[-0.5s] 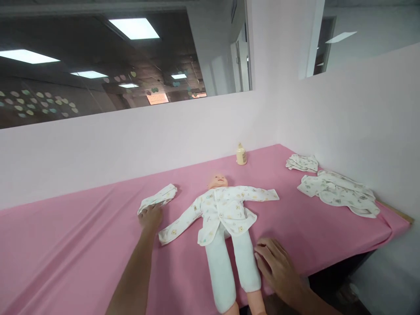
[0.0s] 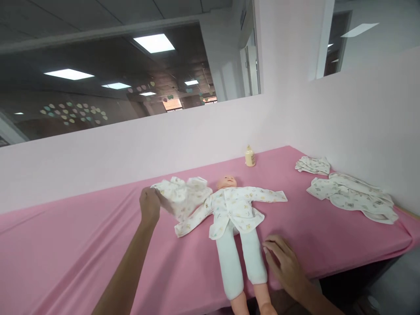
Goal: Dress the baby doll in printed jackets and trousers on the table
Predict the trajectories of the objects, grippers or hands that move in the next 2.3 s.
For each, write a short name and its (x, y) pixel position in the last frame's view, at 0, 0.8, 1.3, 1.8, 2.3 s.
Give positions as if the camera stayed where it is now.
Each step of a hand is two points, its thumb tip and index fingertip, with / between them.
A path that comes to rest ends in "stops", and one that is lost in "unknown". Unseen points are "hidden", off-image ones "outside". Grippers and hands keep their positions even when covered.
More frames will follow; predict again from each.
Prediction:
right hand: (270, 248)/(263, 248) (246, 299)/(233, 309) (292, 280)/(286, 274) outside unknown

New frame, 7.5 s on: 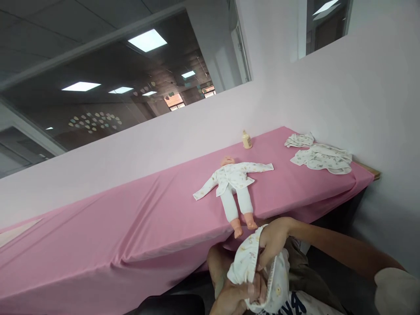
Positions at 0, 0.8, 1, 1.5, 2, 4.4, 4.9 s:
white printed baby trousers: (257, 270) (241, 255) (242, 246) (231, 237) (230, 239) (225, 212) (224, 220)
left hand: (246, 276)/(247, 291) (228, 236)/(231, 233) (227, 225)/(231, 219) (220, 224)/(224, 218) (224, 225)/(227, 218) (216, 201)/(217, 203) (235, 209)/(234, 203)
right hand: (259, 275)/(254, 274) (240, 222)/(230, 224) (235, 221)/(227, 223) (232, 250)/(226, 230) (233, 233)/(226, 227) (231, 200)/(227, 197) (250, 210)/(247, 208)

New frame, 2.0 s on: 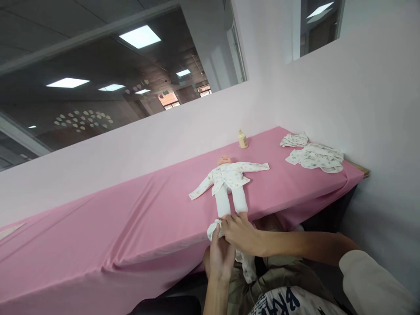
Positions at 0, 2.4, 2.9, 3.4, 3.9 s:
white printed baby trousers: (226, 240) (221, 212) (220, 220) (221, 214) (221, 216)
left hand: (220, 225)/(223, 219) (212, 202)/(213, 204) (231, 209)/(230, 203) (215, 198)/(216, 197) (215, 194)/(214, 194)
right hand: (229, 233)/(223, 228) (228, 200)/(224, 197) (246, 209)/(243, 208) (236, 238)/(232, 233) (244, 259)/(239, 262)

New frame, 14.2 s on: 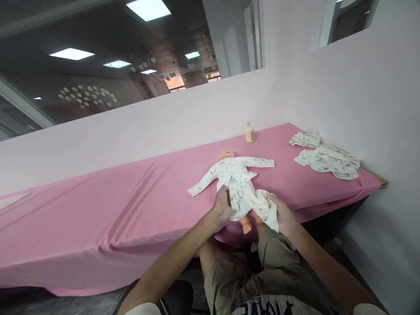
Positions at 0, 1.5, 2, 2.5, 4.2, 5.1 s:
white printed baby trousers: (252, 204) (246, 222) (258, 218) (262, 221) (261, 207) (258, 206)
left hand: (236, 185)/(234, 190) (258, 183)/(251, 184) (264, 191)/(257, 190) (261, 193)/(250, 176) (255, 198)/(254, 206) (253, 216)/(259, 200)
right hand: (264, 193)/(260, 198) (238, 210)/(242, 209) (267, 203)/(265, 202) (267, 208)/(262, 204) unknown

